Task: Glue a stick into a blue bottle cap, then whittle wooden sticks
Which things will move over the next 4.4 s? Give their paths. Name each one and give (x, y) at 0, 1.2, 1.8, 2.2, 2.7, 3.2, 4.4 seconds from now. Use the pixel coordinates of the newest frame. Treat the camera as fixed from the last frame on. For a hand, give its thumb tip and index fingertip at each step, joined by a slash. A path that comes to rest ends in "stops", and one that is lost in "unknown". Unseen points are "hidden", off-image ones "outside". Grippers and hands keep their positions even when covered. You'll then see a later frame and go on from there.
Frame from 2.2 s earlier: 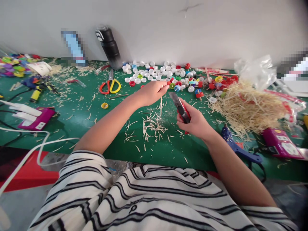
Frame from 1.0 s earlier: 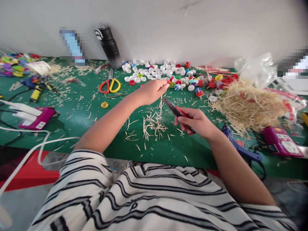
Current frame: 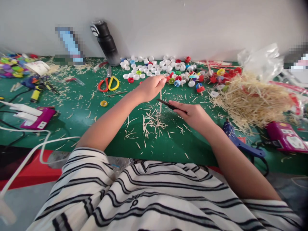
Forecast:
black and red utility knife: (174, 108) (172, 110) (173, 117) (171, 108) stops
left hand: (166, 79)/(160, 88) (163, 79)/(155, 88) (157, 79)/(150, 88) (166, 77)/(152, 87) (163, 78)/(152, 87) (163, 78)/(154, 88) (173, 80)/(156, 89)
right hand: (176, 111)/(169, 102) (175, 112)/(168, 103) (175, 119)/(168, 112) (174, 111)/(167, 102) (175, 114)/(169, 106) (176, 115)/(169, 107) (175, 113)/(168, 104)

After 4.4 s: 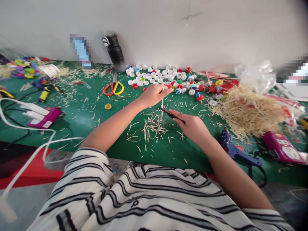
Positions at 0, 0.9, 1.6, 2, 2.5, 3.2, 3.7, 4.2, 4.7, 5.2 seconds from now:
left hand: (175, 88)/(159, 95) (178, 92)/(159, 97) (174, 93)/(162, 98) (171, 93)/(170, 94) (171, 96)/(167, 95) (175, 89)/(158, 96) (172, 89)/(155, 93) stops

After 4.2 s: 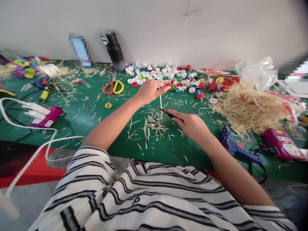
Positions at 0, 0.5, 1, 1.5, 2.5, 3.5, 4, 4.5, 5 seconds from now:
thin wooden stick: (160, 101) (161, 102) (161, 100) (162, 102) (162, 102) (161, 101) (161, 102) (159, 99) (160, 93)
left hand: (173, 86)/(154, 92) (175, 87)/(155, 93) (173, 87)/(154, 93) (173, 88)/(158, 93) (168, 87)/(158, 93) (166, 87)/(157, 92) (165, 88)/(157, 93) (164, 86)/(156, 89) (198, 148)/(196, 147)

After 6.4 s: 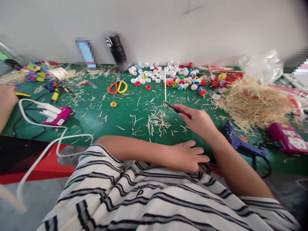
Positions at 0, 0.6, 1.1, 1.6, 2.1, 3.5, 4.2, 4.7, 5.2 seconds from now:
black and red utility knife: (178, 110) (180, 108) (180, 108) (177, 113) (177, 115) (176, 116) (179, 118) (180, 118) (178, 112)
thin wooden stick: (165, 85) (169, 81) (169, 82) (166, 93) (168, 96) (168, 98) (168, 99) (167, 98) (166, 96)
left hand: (193, 166)/(188, 166) (194, 147)/(190, 148) (164, 105)/(162, 108) (170, 92)/(168, 98) (173, 97)/(168, 104) (172, 98)/(167, 105) (172, 99)/(166, 105) (171, 98)/(167, 104) (168, 95)/(166, 103)
right hand: (181, 114)/(175, 106) (183, 115)/(178, 103) (183, 112)/(178, 103) (180, 116)/(173, 108) (181, 118)/(173, 110) (178, 118)/(172, 111) (182, 120)/(175, 113) (185, 119)/(177, 114) (180, 115)/(174, 108)

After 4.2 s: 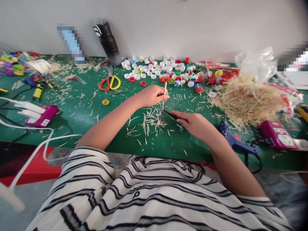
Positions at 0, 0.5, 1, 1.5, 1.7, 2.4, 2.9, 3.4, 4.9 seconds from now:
black and red utility knife: (176, 117) (176, 116) (174, 111) (176, 114) (175, 109) (175, 110) (175, 111) (174, 112) (173, 113)
left hand: (168, 96)/(162, 103) (167, 95)/(163, 102) (164, 93)/(162, 101) (165, 93)/(162, 101) (168, 93)/(165, 101) (167, 93)/(163, 101) stops
right hand: (178, 118)/(171, 111) (181, 118)/(173, 112) (177, 113)/(170, 106) (179, 116)/(171, 109) (178, 112)/(171, 104) (177, 114)/(172, 105) (178, 115)/(172, 107) (177, 115)/(171, 107) (177, 118)/(170, 109)

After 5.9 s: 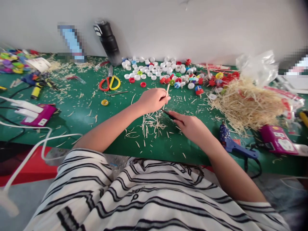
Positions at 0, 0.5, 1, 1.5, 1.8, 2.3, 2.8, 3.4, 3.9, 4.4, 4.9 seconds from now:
black and red utility knife: (173, 117) (175, 119) (171, 119) (175, 121) (176, 120) (182, 121) (182, 122) (174, 115) (173, 113) (175, 116) (176, 118)
thin wooden stick: (166, 99) (164, 98) (164, 97) (165, 98) (161, 97) (160, 98) (159, 97) (160, 99) (162, 99) stops
left hand: (168, 97)/(163, 105) (166, 97)/(162, 105) (166, 97)/(162, 105) (167, 97)/(163, 105) (163, 94)/(161, 102) (160, 96)/(161, 104) (163, 93)/(160, 101) (162, 94)/(167, 88) (165, 94)/(165, 91) (166, 92)/(169, 94) (166, 92)/(169, 94)
right hand: (176, 120)/(168, 112) (178, 122)/(171, 114) (175, 121)/(168, 113) (178, 124)/(172, 116) (179, 122)/(172, 114) (186, 124)/(176, 115) (182, 123)/(172, 120) (176, 115)/(167, 110) (174, 114)/(166, 107) (177, 117)/(169, 110) (178, 120)/(171, 112)

